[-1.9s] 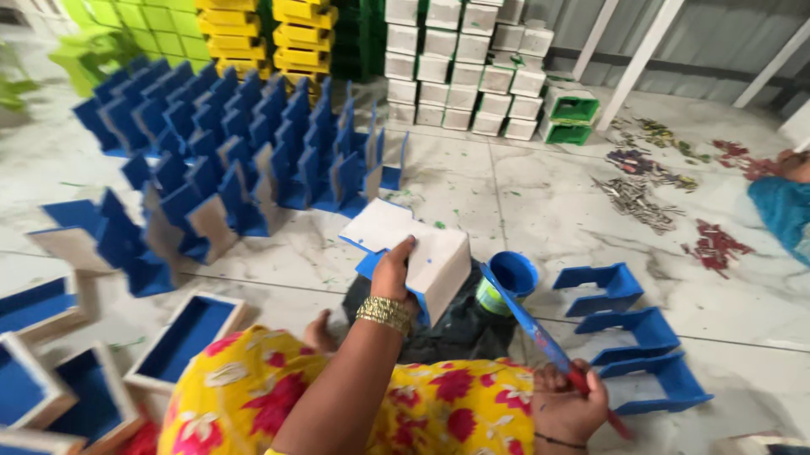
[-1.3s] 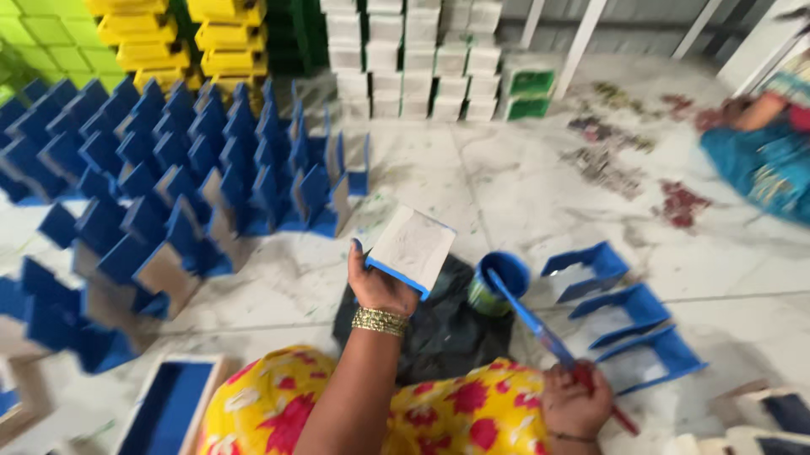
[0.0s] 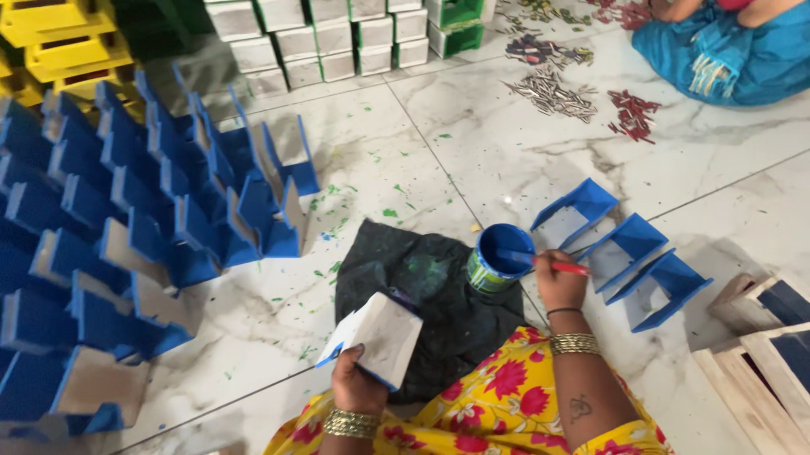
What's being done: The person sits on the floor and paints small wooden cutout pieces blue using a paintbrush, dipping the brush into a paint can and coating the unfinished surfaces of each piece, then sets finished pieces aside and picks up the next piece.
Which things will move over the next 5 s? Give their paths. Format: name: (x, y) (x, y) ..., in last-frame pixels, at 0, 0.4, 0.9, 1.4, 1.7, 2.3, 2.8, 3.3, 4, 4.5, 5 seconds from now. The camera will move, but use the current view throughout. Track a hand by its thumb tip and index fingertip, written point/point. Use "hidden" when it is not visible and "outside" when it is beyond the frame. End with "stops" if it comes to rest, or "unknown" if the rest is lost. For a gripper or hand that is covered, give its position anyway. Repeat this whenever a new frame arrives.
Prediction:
U-shaped wooden cutout piece, partly blue: (376, 339) (381, 333) (379, 329) (371, 336) (366, 336) (365, 307) (365, 306) (363, 308) (372, 307) (369, 308) (364, 309)
long red paintbrush coated in blue paint: (539, 262) (540, 260) (577, 268) (578, 284) (582, 290) (520, 303) (499, 358) (529, 368) (508, 375) (522, 370) (531, 374)
left hand: (359, 347)/(369, 324) (350, 347)/(366, 325) (335, 344)/(359, 316) (327, 350)/(355, 321) (325, 349)/(349, 318) (326, 309)/(352, 280) (327, 321)/(356, 287) (321, 324)/(353, 290) (326, 326)/(366, 295) (320, 327)/(358, 292) (316, 328)/(354, 292)
right hand: (538, 245)/(536, 249) (536, 246)/(536, 250) (594, 251)/(584, 257) (605, 270)/(590, 280) (608, 278)/(594, 286) (562, 290)/(545, 295) (525, 359)/(514, 346) (546, 359)/(537, 352) (526, 375)/(517, 363) (545, 369)/(536, 360) (553, 373)/(542, 363)

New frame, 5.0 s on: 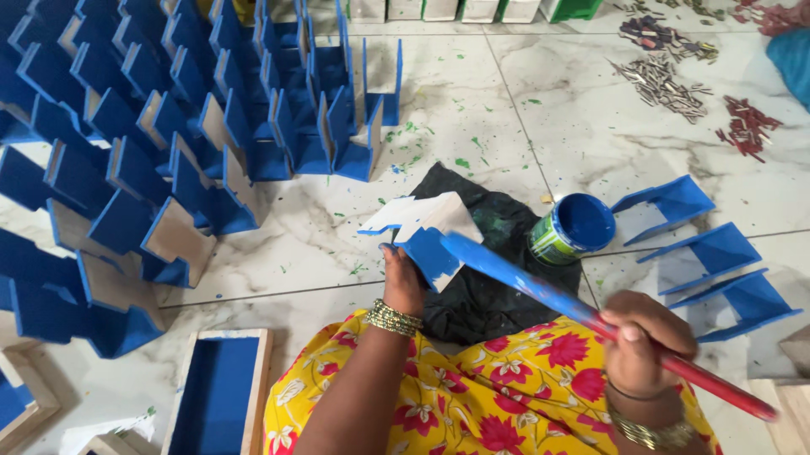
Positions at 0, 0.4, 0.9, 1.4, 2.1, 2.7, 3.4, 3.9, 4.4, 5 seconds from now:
U-shaped wooden cutout piece, partly blue: (427, 235) (418, 234) (418, 237) (423, 241) (422, 239) (422, 251) stops
long red paintbrush coated in blue paint: (602, 325) (594, 335) (587, 333) (586, 323) (638, 327) (616, 237) (677, 275) (678, 280) (678, 283) (686, 283)
left hand: (379, 239)/(418, 219) (369, 240)/(408, 217) (369, 243)/(404, 221) (372, 243)/(408, 223) (365, 244)/(404, 223) (362, 255)/(401, 238) (364, 250)/(401, 231) (368, 248)/(403, 227) stops
right hand: (630, 327)/(616, 318) (611, 330)/(602, 323) (601, 329)/(593, 323) (600, 318)/(593, 314) (653, 318)/(649, 317) (610, 213)/(610, 222) (713, 261)/(696, 264) (716, 264)/(697, 267) (718, 269)/(698, 269) (725, 272)/(707, 273)

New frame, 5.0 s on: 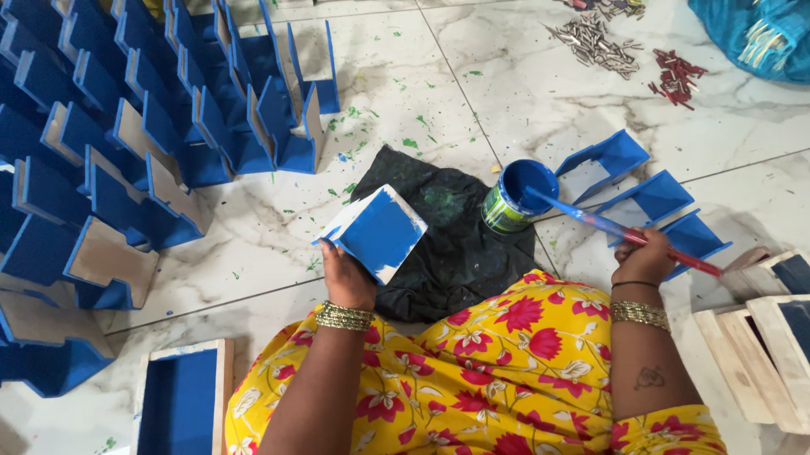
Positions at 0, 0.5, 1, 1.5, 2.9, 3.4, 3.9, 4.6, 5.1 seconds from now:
long red paintbrush coated in blue paint: (623, 230) (621, 230) (540, 255) (552, 262) (563, 277) (566, 294) (556, 299) (530, 316) (541, 322)
left hand: (317, 237)/(351, 212) (319, 235)/(353, 211) (339, 237)/(369, 216) (342, 234)/(372, 212) (340, 234)/(367, 211) (340, 232)/(366, 210) (325, 232)/(354, 206) (331, 232)/(363, 206) (327, 235)/(360, 210)
right hand: (655, 215)/(640, 219) (655, 215)/(640, 219) (562, 251)/(553, 247) (577, 263)/(569, 257) (585, 273)/(578, 269) (577, 287)/(568, 282) (566, 294)/(556, 287) (544, 315)/(539, 308) (543, 319)/(540, 314)

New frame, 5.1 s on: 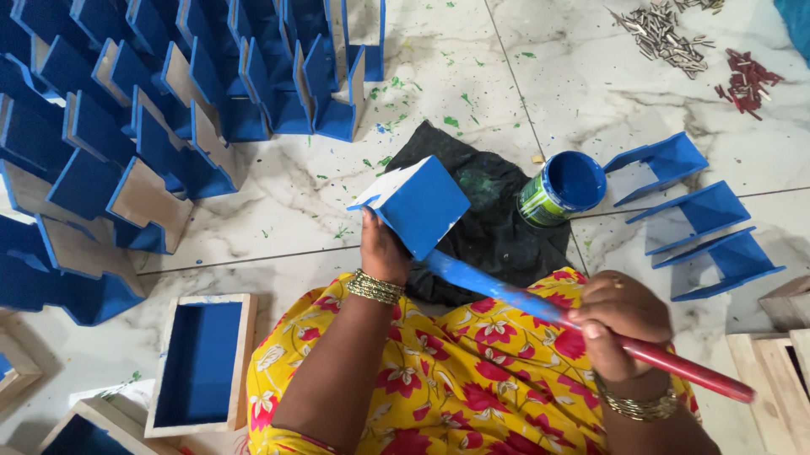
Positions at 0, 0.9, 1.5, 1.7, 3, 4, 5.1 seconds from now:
U-shaped wooden cutout piece, partly blue: (416, 205) (413, 204) (418, 205) (412, 205) (407, 201) (403, 207) (393, 212)
long red paintbrush coated in blue paint: (580, 324) (591, 334) (555, 329) (575, 323) (587, 301) (576, 290) (610, 206)
left hand: (361, 206)/(394, 185) (367, 206)/(399, 185) (377, 206)/(405, 185) (371, 203)/(407, 183) (343, 204)/(394, 183) (332, 204)/(388, 183) (325, 203)/(364, 191)
right hand: (584, 321)/(579, 315) (586, 330)/(585, 323) (562, 332)/(562, 325) (577, 318)/(577, 316) (602, 297)/(599, 293) (605, 293)/(597, 289) (607, 184)/(608, 192)

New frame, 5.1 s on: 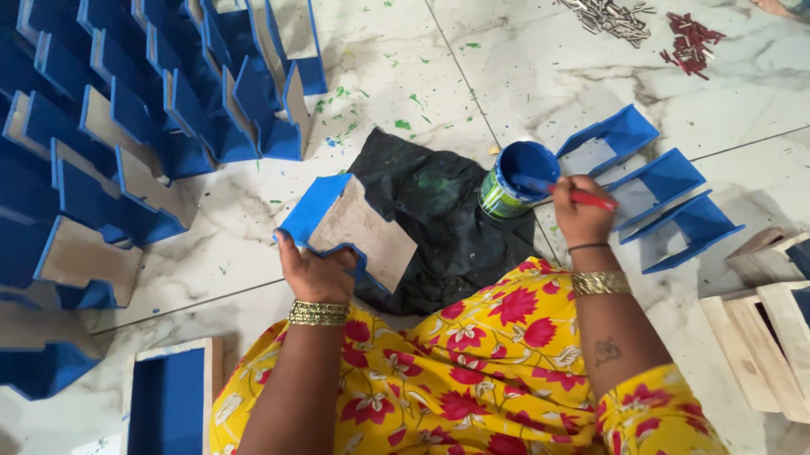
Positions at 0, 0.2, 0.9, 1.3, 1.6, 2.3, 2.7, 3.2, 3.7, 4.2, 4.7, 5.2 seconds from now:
U-shaped wooden cutout piece, partly blue: (348, 229) (348, 231) (350, 230) (351, 232) (353, 230) (360, 225) (358, 226) (363, 228) stops
long red paintbrush coated in blue paint: (563, 192) (551, 187) (616, 207) (620, 214) (604, 207) (499, 294) (501, 300) (496, 302) (493, 311) (494, 298) (484, 288) (491, 284)
left hand: (273, 232)/(316, 212) (278, 233)/(322, 215) (285, 230)/(326, 212) (284, 225)/(328, 209) (282, 225)/(332, 208) (296, 232)/(348, 213) (295, 232)/(354, 220) (298, 233)/(358, 224) (299, 233)/(355, 217) (301, 235)/(362, 223) stops
right hand: (557, 171)/(559, 178) (539, 165)/(545, 175) (650, 187)/(634, 195) (659, 197)/(641, 208) (647, 199)/(627, 211) (525, 294)/(516, 288) (515, 303)/(513, 295) (517, 311)/(514, 302) (512, 318)/(508, 307) (514, 301)/(511, 294) (504, 287)/(505, 286) (512, 282)/(512, 281)

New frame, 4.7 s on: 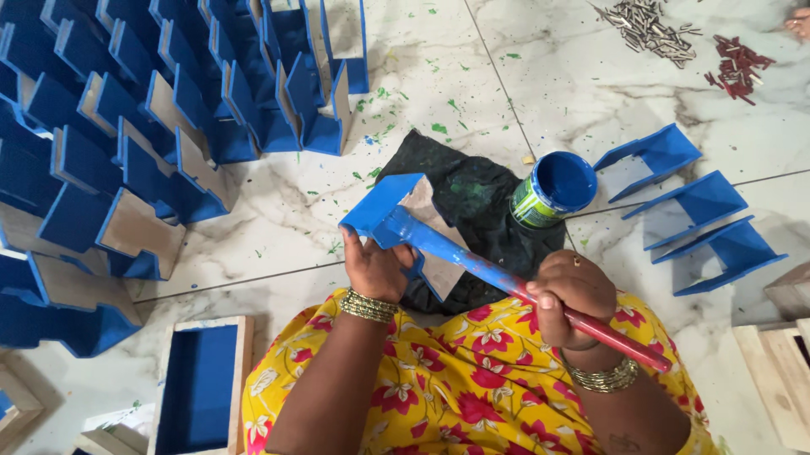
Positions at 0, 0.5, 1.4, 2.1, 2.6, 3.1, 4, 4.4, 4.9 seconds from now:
long red paintbrush coated in blue paint: (523, 289) (528, 287) (550, 277) (542, 270) (559, 257) (587, 287) (578, 287) (552, 268) (562, 277)
right hand: (544, 289)/(543, 290) (551, 286)/(549, 286) (571, 274)/(562, 271) (562, 269)/(556, 269) (576, 253)/(571, 253) (601, 276)/(591, 273) (582, 277)/(577, 276) (574, 268)/(570, 267) (578, 275)/(572, 273)

